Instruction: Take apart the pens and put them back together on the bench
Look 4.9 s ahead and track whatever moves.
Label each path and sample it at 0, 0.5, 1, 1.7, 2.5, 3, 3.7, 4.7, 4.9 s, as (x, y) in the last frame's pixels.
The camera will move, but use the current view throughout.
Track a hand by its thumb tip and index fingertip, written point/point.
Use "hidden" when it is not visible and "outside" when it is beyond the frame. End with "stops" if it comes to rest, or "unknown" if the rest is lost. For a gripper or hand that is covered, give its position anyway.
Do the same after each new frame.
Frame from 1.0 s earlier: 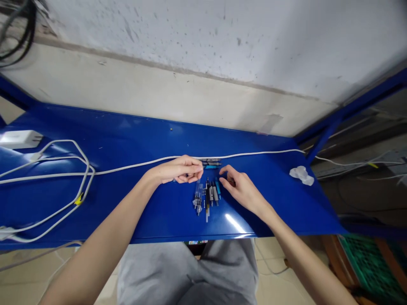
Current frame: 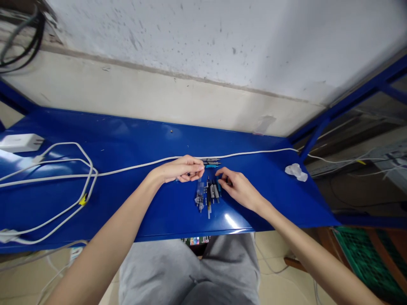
clear pen barrel with blue clicker: (178, 179) (178, 178) (180, 177) (181, 177) (182, 177) (180, 177) (181, 178) (191, 195) (194, 191)
black ink refill: hidden (233, 162) (226, 163) (215, 178) (211, 185) (211, 196) stops
left hand: (208, 169)/(199, 177) (207, 167)/(199, 176) (206, 166)/(198, 175) (207, 166)/(199, 176) (207, 168)/(199, 176) (207, 167)/(199, 177) (207, 167)/(199, 177) (197, 174)/(194, 175) (198, 170)/(195, 171)
right hand: (219, 181)/(215, 178) (234, 134)/(224, 152) (221, 145)/(215, 158) (208, 159)/(209, 170) (204, 175)/(211, 174) (202, 178)/(212, 183) (209, 185)/(208, 185) (210, 158)/(209, 161) (206, 160)/(208, 163)

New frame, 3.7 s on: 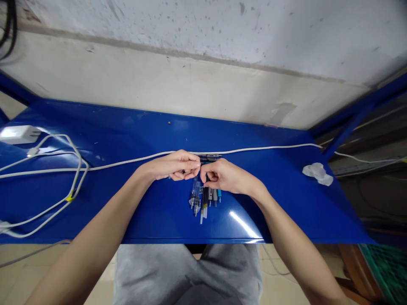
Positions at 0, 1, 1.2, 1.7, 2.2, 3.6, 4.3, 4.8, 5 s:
clear pen barrel with blue clicker: (170, 177) (184, 196) (188, 191) stops
blue pen grip section: (209, 163) (209, 163) (209, 164) (208, 164) hidden (208, 148) (212, 149) (212, 150) (215, 151)
clear pen barrel with blue clicker: hidden (196, 162) (196, 162) (190, 168) hidden (201, 149) (202, 148) (203, 149) (205, 150)
left hand: (204, 165)/(195, 176) (194, 172)/(191, 172) (195, 168)/(192, 168) (194, 122)/(200, 119) (208, 152)/(208, 150) (191, 151)/(197, 154) (196, 146)/(200, 152) (196, 149)/(201, 154) (197, 150)/(200, 155)
right hand: (207, 185)/(206, 185) (210, 154)/(209, 158) (205, 156)/(207, 160) (203, 168)/(209, 164) (208, 154)/(212, 155) (211, 144)/(215, 157) (206, 149)/(208, 149) (206, 150)/(208, 148) (210, 150)/(206, 152)

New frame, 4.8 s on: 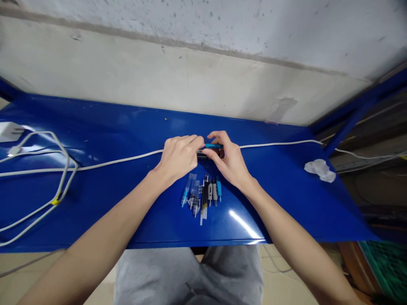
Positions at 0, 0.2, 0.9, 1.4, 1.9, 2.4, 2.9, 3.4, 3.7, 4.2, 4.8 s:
blue pen grip section: (212, 146) (215, 147) (208, 140) (214, 148) (221, 159) (217, 168) (213, 177) hidden hidden hidden (231, 183)
black ink refill: hidden hidden hidden (206, 140) (196, 134) (200, 135) (198, 134) (200, 134) (200, 134) (202, 136) (204, 137)
left hand: (194, 146)/(200, 151) (195, 147)/(199, 152) (206, 144)/(202, 146) (196, 137)/(196, 143) (185, 131)/(186, 139) (188, 134)/(190, 140) (187, 132)/(188, 140) (188, 134)/(189, 141) (188, 134)/(190, 141) (191, 136)/(191, 142) (192, 137)/(193, 143)
right hand: (205, 147)/(207, 145) (210, 146)/(206, 148) (218, 144)/(205, 140) (213, 143)/(210, 144) (205, 157)/(207, 167) (199, 167)/(197, 167) (198, 194)/(199, 193) (197, 199)/(200, 196) (197, 178)/(203, 185) (224, 157)/(226, 163) (221, 165)/(229, 173)

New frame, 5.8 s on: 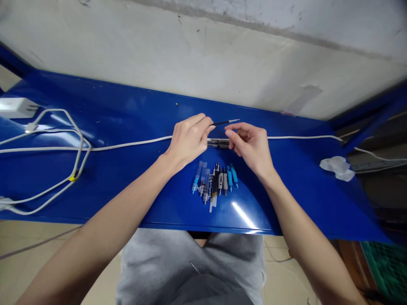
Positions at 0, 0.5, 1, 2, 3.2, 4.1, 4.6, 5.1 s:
clear pen barrel with blue clicker: hidden hidden hidden (209, 137) (181, 179) (185, 180) stops
black ink refill: (222, 123) (227, 128) (248, 124) (238, 150) (223, 168) (220, 188) stops
left hand: (211, 125)/(211, 131) (221, 130)/(220, 134) (218, 127)/(225, 119) (213, 133)/(215, 134) (195, 152)/(186, 158) (206, 118)/(194, 138) (207, 120)/(195, 140) (205, 119)/(204, 131)
right hand: (224, 130)/(224, 133) (239, 119)/(229, 123) (274, 104)/(253, 113) (234, 122)/(228, 131) (209, 158)/(215, 159) (209, 172)/(216, 170) (211, 173)/(214, 172) (220, 146)/(222, 144)

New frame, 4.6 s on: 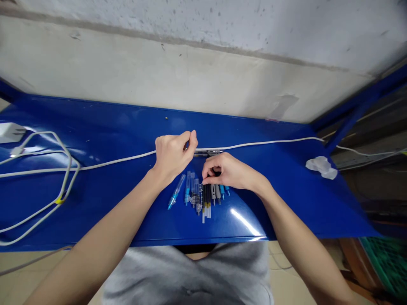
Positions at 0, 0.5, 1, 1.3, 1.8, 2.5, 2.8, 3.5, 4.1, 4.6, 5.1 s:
black and grey pen grip section: hidden (218, 151) (220, 144) (215, 143) (215, 143) (217, 145) (216, 145) (223, 140) (214, 142) (213, 145) (233, 137)
clear pen barrel with black clicker: hidden (200, 152) (206, 144) (205, 141) (203, 143) (205, 145) (204, 144) (199, 139) (205, 141) hidden hidden
left hand: (194, 132)/(184, 152) (192, 132)/(192, 143) (207, 147)/(206, 144) (199, 137)/(198, 143) (193, 143)/(193, 151) (195, 144)/(193, 152) (195, 143)/(192, 151) (194, 135)/(190, 148) (200, 141)/(209, 140) (207, 145)/(206, 144) (197, 135)/(196, 139)
right hand: (202, 183)/(205, 181) (210, 155)/(211, 153) (217, 141)/(215, 145) (212, 144)/(208, 147) (211, 144)/(208, 142) (209, 145)/(208, 144) (209, 145)/(208, 144) (222, 141)/(217, 142) (214, 145)/(207, 143) (212, 144)/(210, 146) (229, 133)/(224, 139)

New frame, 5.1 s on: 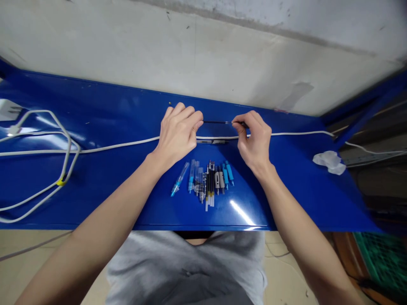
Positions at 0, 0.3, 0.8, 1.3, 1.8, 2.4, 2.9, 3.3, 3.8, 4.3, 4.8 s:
black and grey pen grip section: (242, 125) (251, 128) (228, 146) (217, 163) (216, 168) (217, 169) (217, 166) (226, 169) (235, 173) stops
black ink refill: (214, 122) (215, 116) (214, 116) (215, 117) (215, 117) (216, 117) (215, 120) (216, 117) (217, 116) (220, 123) (239, 120)
left hand: (203, 121)/(202, 126) (200, 116)/(198, 124) (198, 117)/(197, 126) (199, 117)/(197, 126) (199, 117)/(197, 127) (200, 118)/(198, 127) (199, 119)/(198, 128) (196, 119)/(198, 127) (198, 121)/(200, 128) (208, 127)/(209, 132) (212, 128)/(210, 132)
right hand: (238, 120)/(232, 127) (241, 117)/(236, 124) (208, 151)/(207, 150) (203, 173)/(204, 175) (202, 178)/(201, 182) (203, 176)/(202, 182) (206, 169)/(202, 175) (239, 147)/(234, 142) (227, 133)/(227, 126) (233, 115)/(229, 121) (268, 99)/(254, 114)

